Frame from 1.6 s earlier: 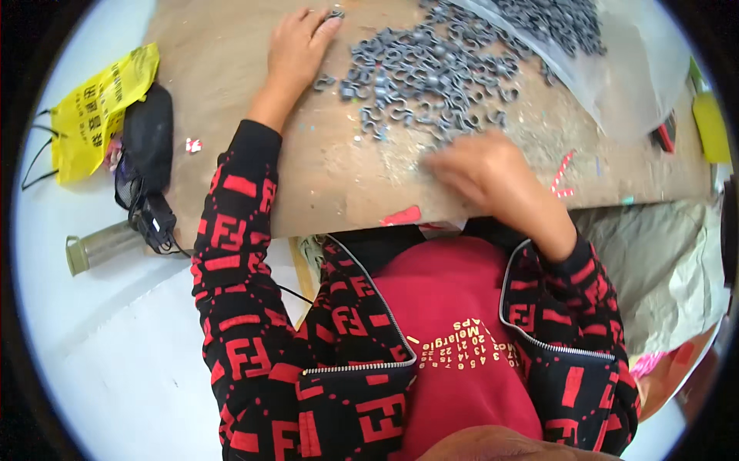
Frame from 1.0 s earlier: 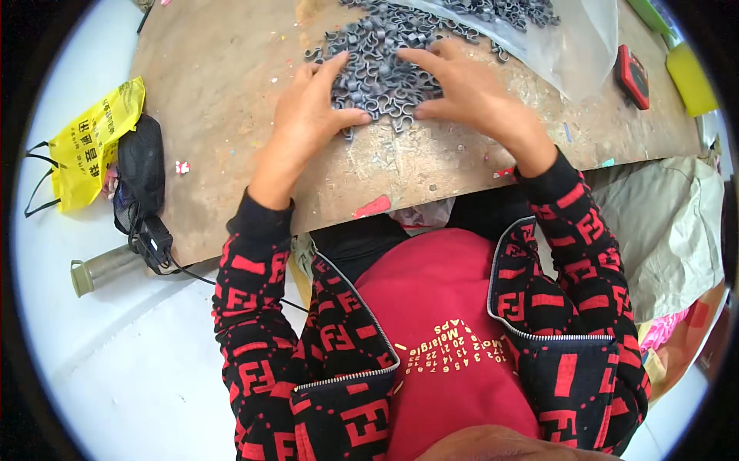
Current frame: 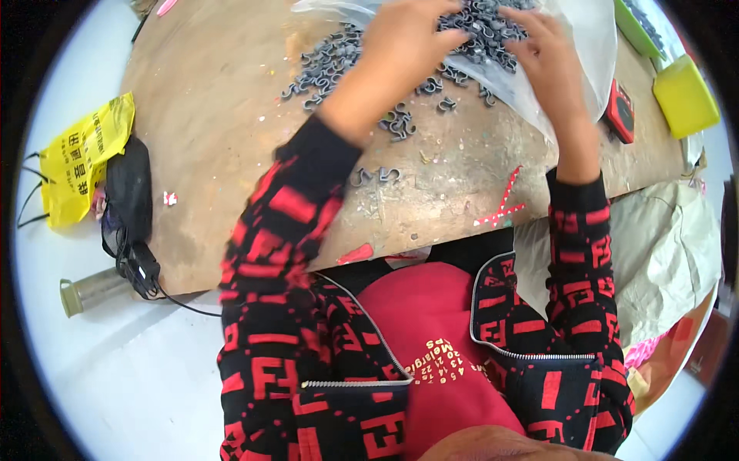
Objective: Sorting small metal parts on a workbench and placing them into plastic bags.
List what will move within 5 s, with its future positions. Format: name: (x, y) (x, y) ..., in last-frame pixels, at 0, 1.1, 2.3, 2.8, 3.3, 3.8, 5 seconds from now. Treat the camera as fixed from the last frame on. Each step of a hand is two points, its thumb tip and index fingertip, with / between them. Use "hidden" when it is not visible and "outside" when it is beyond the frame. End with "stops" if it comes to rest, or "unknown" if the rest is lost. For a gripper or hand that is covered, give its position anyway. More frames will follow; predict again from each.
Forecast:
pile of gray clips: (333, 63) (333, 63) (333, 63) (335, 80) (308, 73) stops
handful of gray clips: hidden hidden (362, 125) (359, 104) (371, 94) hidden hidden
left hand: (443, 28)/outside (367, 122)/(363, 109) (350, 182)/(336, 118) (355, 132)/(327, 85) (374, 107)/(368, 82) (396, 79)/(383, 30) (355, 125)/(338, 92)
right hand: (500, 38)/(493, 7) (375, 124)/(360, 93) (434, 139)/(418, 76) (382, 130)/(361, 70) (375, 122)/(358, 75) (459, 54)/(452, 11) (358, 128)/(338, 84)

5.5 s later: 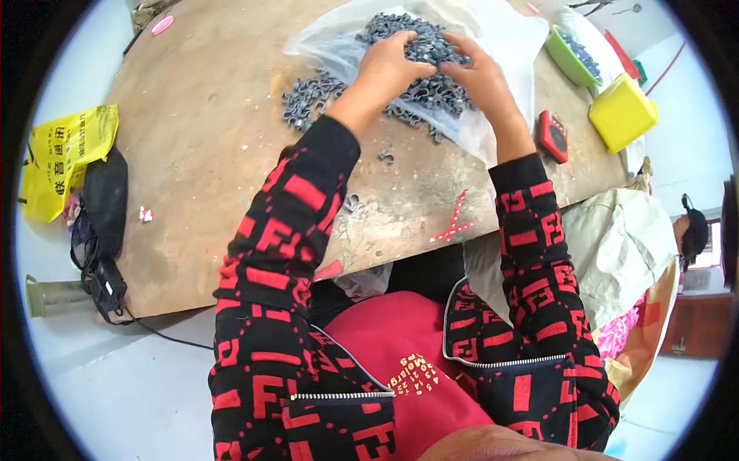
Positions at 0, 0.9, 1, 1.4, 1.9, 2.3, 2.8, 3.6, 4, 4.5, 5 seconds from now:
translucent plastic bag of gray clips: (439, 63) (451, 68) (453, 68) (449, 60) (481, 69) (498, 79) (531, 65) (486, 45) (478, 43) (470, 83) (493, 109)
left hand: (430, 68)/(412, 39) (305, 184)/(298, 165) (317, 177)/(312, 158) (394, 94)/(407, 82) (417, 58)/(422, 51) (415, 61)/(418, 53) (442, 58)/(443, 56) (464, 86)/(452, 85) (476, 85)/(451, 93) (385, 89)/(388, 67) (211, 245)/(200, 223)
right hand: (435, 73)/(433, 41) (413, 95)/(412, 78) (418, 95)/(416, 80) (433, 81)/(432, 69) (448, 115)/(452, 101) (409, 96)/(403, 76) (400, 83)/(395, 68) (347, 61)/(340, 56) (314, 59)/(313, 50) (328, 112)/(316, 103) (452, 139)/(447, 123)

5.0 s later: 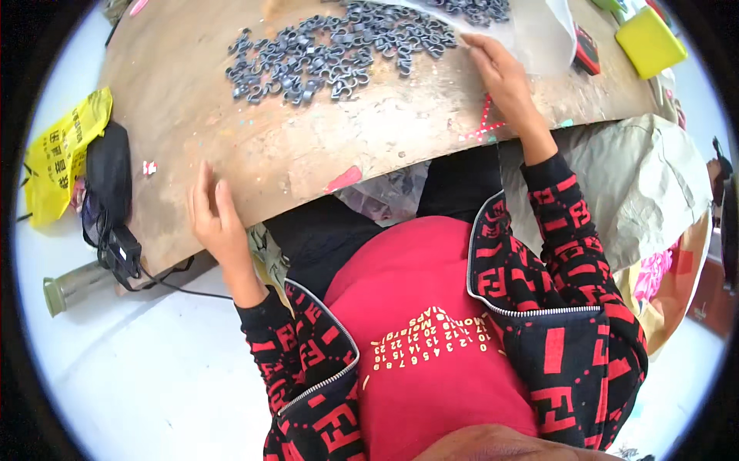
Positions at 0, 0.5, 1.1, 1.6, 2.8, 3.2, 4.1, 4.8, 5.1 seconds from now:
translucent plastic bag of gray clips: (514, 21) (514, 12) outside (496, 9) stops
pile of gray clips: (329, 55) (329, 55) (329, 55) (300, 72) (278, 62) (278, 66) (275, 72) stops
small bunch of gray clips: hidden hidden hidden hidden hidden hidden hidden (332, 82) outside
left hand: (220, 181)/(206, 161) (221, 178)/(208, 161) (230, 187)/(217, 171) (229, 185)/(214, 169) (300, 137)/(288, 108) (306, 136)/(292, 109) (313, 128)/(304, 104) stops
right hand: (472, 50)/(466, 34) (427, 11)/outside outside (296, 29)/(285, 19) (338, 110)/(324, 98) (336, 101)/(325, 92) (334, 93)/(320, 54) (333, 87)/(323, 75) (393, 2)/outside

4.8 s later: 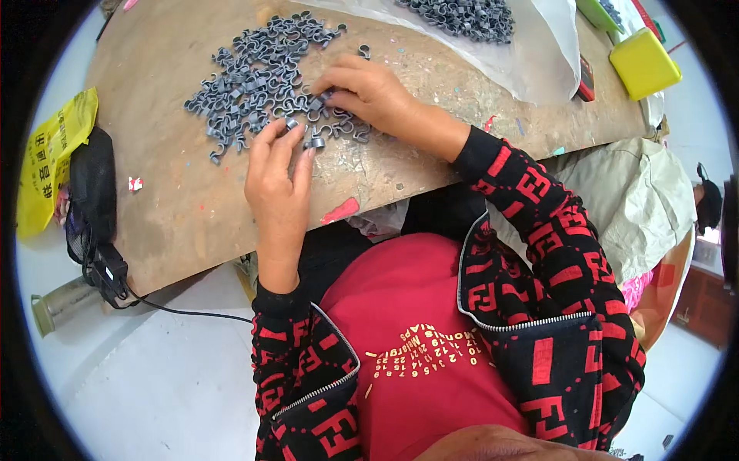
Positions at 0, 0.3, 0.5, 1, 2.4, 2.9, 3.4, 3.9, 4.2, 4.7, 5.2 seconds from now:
translucent plastic bag of gray clips: (502, 32) (502, 32) (502, 32) (502, 32) (502, 32) outside outside outside outside outside outside
small bunch of gray clips: (326, 98) outside hidden hidden hidden hidden hidden hidden hidden hidden hidden
left hand: (304, 151)/(297, 126) (306, 152)/(298, 125) (307, 151)/(300, 125) (307, 149)/(297, 120) (313, 152)/(306, 126) (318, 151)/(311, 124) (315, 154)/(308, 128) (313, 156)/(307, 129) (315, 152)/(309, 126) (317, 147)/(313, 123) (321, 150)/(314, 127)
right hand: (327, 103)/(317, 90) (394, 13)/outside outside (332, 124)/(309, 109) outside (447, 24)/(425, 2) (448, 0)/outside outside outside outside (336, 32)/outside

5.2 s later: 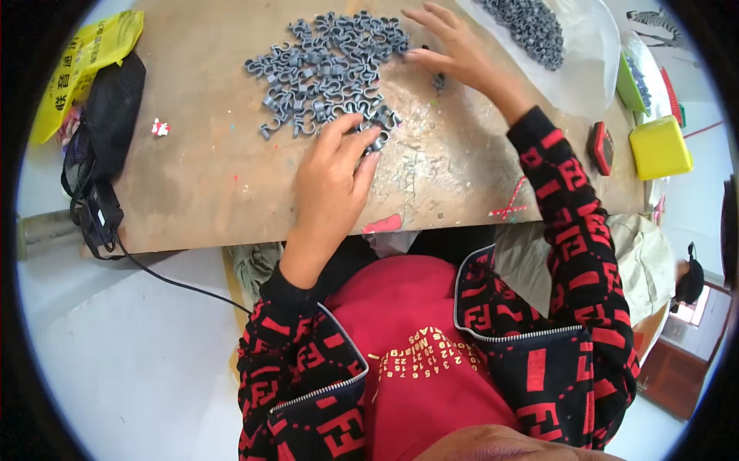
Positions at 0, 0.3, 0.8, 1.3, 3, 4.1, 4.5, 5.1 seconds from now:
pile of gray clips: (326, 71) (313, 82) (328, 71) (311, 77) stops
left hand: (372, 158)/(373, 134) (371, 157)/(373, 132) (321, 159)/(324, 131) (259, 173)/(257, 151) (265, 173)/(264, 153) stops
right hand: (410, 50)/(409, 7) (350, 79)/(342, 42) (364, 67)/(359, 57) (525, 8)/outside (452, 75)/(458, 44) (470, 37)/(465, 30) (501, 10)/outside (341, 40)/(331, 31)

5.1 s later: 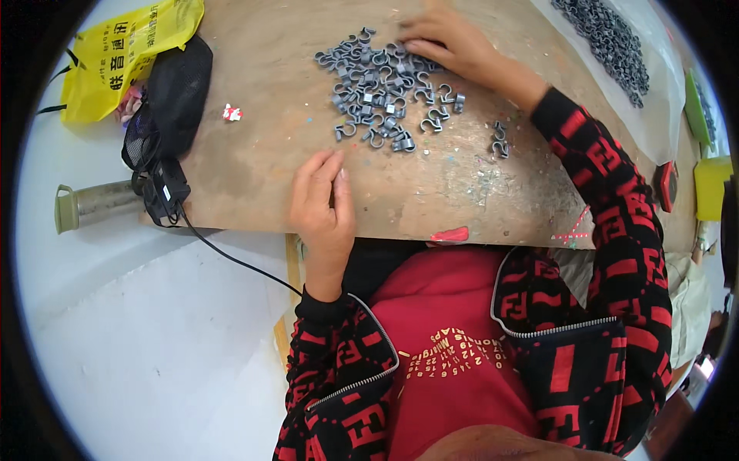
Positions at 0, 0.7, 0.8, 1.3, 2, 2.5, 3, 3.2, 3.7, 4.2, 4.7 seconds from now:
pile of gray clips: (381, 86) (404, 124) (420, 134) (419, 125) (413, 130) (413, 130) (413, 130) (413, 130) (402, 122) (389, 124) (389, 124)
small bunch of gray clips: hidden hidden hidden (447, 127) (513, 69) hidden hidden hidden hidden hidden hidden
left hand: (338, 170)/(340, 153) (352, 168)/(348, 139) (372, 175)/(374, 147) (385, 178)/(385, 152) (380, 181)/(381, 159) (381, 180)/(383, 159) (382, 177)/(383, 158) (382, 177)/(384, 157) (390, 176)/(387, 155) (390, 178)/(386, 157) (385, 183)/(383, 162)
right hand: (412, 49)/(403, 38) (361, 88)/(354, 73) (401, 110)/(387, 84) (441, 147)/(430, 117) (508, 69)/(503, 58) (534, 53)/(531, 38) (522, 70)/(515, 63) (498, 111)/(490, 89) (435, 127)/(422, 98) (452, 109)/(441, 99) (555, 17)/(549, 12)

